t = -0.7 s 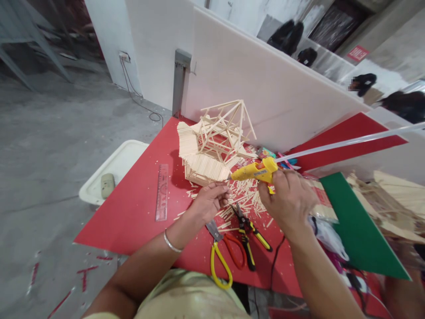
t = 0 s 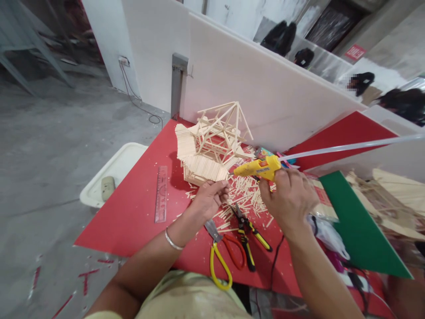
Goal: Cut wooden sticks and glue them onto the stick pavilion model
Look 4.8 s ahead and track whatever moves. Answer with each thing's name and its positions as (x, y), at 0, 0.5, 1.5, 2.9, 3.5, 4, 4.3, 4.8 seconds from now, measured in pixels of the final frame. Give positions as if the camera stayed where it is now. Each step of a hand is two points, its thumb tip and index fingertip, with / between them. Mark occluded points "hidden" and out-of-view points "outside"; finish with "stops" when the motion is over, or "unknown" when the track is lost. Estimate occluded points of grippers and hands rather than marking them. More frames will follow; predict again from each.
yellow hot glue gun: (264, 167) (261, 168) (263, 168) (263, 169) (266, 172) (279, 180) (274, 179) (272, 179)
right hand: (267, 179)/(274, 171) (265, 181)/(269, 171) (265, 180)/(272, 170) (264, 179)/(273, 173) (265, 183)/(275, 176) (273, 191)/(286, 185) (268, 190)/(282, 185) (266, 190)/(280, 184)

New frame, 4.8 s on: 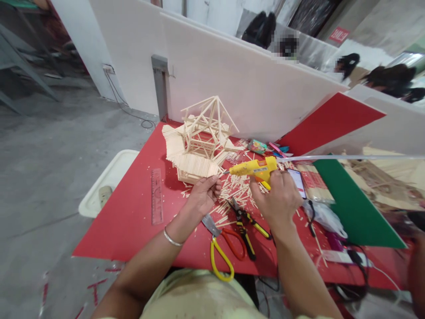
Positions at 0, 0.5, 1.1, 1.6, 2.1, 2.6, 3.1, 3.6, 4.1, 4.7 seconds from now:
yellow hot glue gun: (260, 168) (259, 168) (258, 169) (297, 204) (276, 215) (278, 219) stops
small wooden stick: (220, 175) (219, 176) (218, 175) (221, 191) (215, 192) (211, 189) (210, 191) hidden hidden (219, 194)
left hand: (219, 177)/(217, 179) (220, 180)/(219, 180) (218, 176)/(216, 180) (223, 193)/(218, 194) (220, 193)/(215, 196) (213, 189)/(211, 198) (214, 187)/(210, 192) (217, 201)/(219, 202) (219, 203)/(219, 205) (223, 197)/(219, 198)
right hand: (256, 180)/(268, 172) (254, 178)/(268, 172) (254, 181)/(267, 174) (278, 214)/(298, 216) (276, 225)/(281, 224) (263, 226)/(264, 213) (223, 230)/(220, 228) (219, 248)/(219, 236) (218, 247)/(218, 237) (232, 224)/(229, 219)

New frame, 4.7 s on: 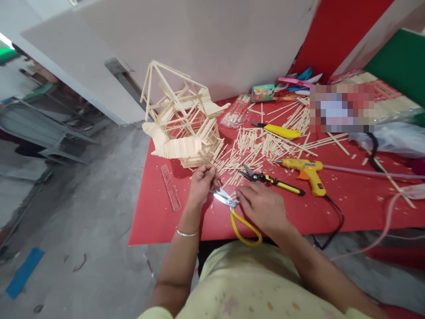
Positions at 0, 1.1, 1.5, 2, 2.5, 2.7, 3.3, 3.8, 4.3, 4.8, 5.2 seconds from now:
scissors with yellow and red handles: (238, 210) (233, 217) (233, 215) (244, 213) (238, 195) (235, 195) (240, 199) (241, 201) stops
small wooden stick: (215, 168) (227, 172) (218, 171) (207, 167) (214, 169) (216, 172) (219, 174) (223, 175) stops
left hand: (219, 170)/(219, 172) (222, 174)/(220, 174) (218, 172)/(217, 172) (207, 168)/(210, 168) (214, 172)/(217, 174) (218, 175)/(222, 177) (224, 179)/(228, 182) (227, 180)/(229, 187) (225, 177)/(225, 181) (227, 182)/(226, 181) (227, 183)/(225, 181)
right hand: (238, 193)/(236, 189) (245, 171)/(242, 170) (248, 224)/(236, 207) (250, 217)/(249, 197) (234, 197)/(235, 178) (231, 197)/(233, 178) (234, 202)/(237, 183) (233, 203)/(233, 192) (235, 202)/(234, 194) (237, 206)/(238, 188) (237, 206)/(237, 191)

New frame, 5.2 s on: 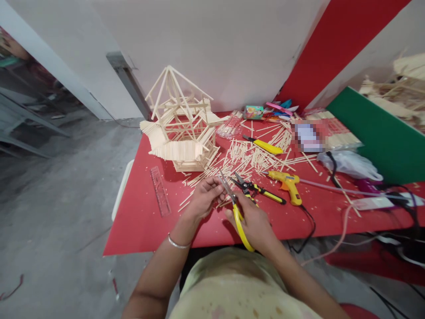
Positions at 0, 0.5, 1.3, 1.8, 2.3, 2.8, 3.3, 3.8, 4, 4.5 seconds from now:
yellow hot glue gun: (288, 182) (288, 182) (288, 182) (286, 179) (290, 128) (239, 122) (232, 125) (235, 125) (273, 138) (273, 182)
small wooden stick: (220, 182) (211, 173) (216, 174) (209, 164) (206, 157) (205, 154) (205, 153) (205, 155) (211, 161) (215, 184)
left hand: (225, 187)/(222, 186) (212, 177)/(211, 171) (217, 176)/(214, 176) (211, 166)/(210, 164) (205, 158)/(205, 158) (206, 157)/(205, 155) (204, 157)/(203, 157) (207, 160)/(207, 159) (213, 167)/(211, 163) (217, 190)/(216, 185)
right hand: (231, 211)/(231, 196) (233, 210)/(238, 193) (266, 193)/(265, 184) (288, 189)/(291, 186) (271, 156)/(291, 135) (236, 144)/(253, 120) (233, 144)/(247, 120) (237, 145)/(252, 120) (263, 159)/(287, 145) unknown

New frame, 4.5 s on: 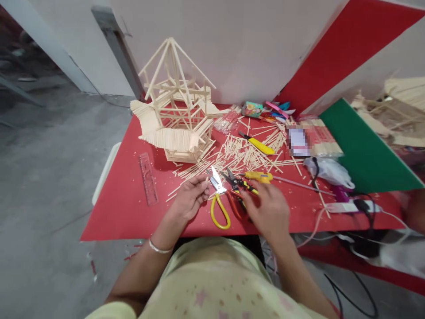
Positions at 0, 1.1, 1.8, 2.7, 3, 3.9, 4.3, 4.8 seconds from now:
yellow hot glue gun: (260, 178) (260, 178) (260, 178) (260, 178) (262, 179) (226, 117) (221, 119) (219, 120)
scissors with yellow and red handles: (222, 197) (220, 205) (219, 211) (213, 195) stops
small wooden stick: (207, 178) (205, 188) (206, 192) (204, 171) (203, 160) (199, 147) stops
left hand: (209, 184)/(209, 179) (213, 189)/(209, 189) (211, 194)/(208, 194) (207, 176)/(205, 173) (204, 160)/(202, 160) (200, 149)/(199, 150) stops

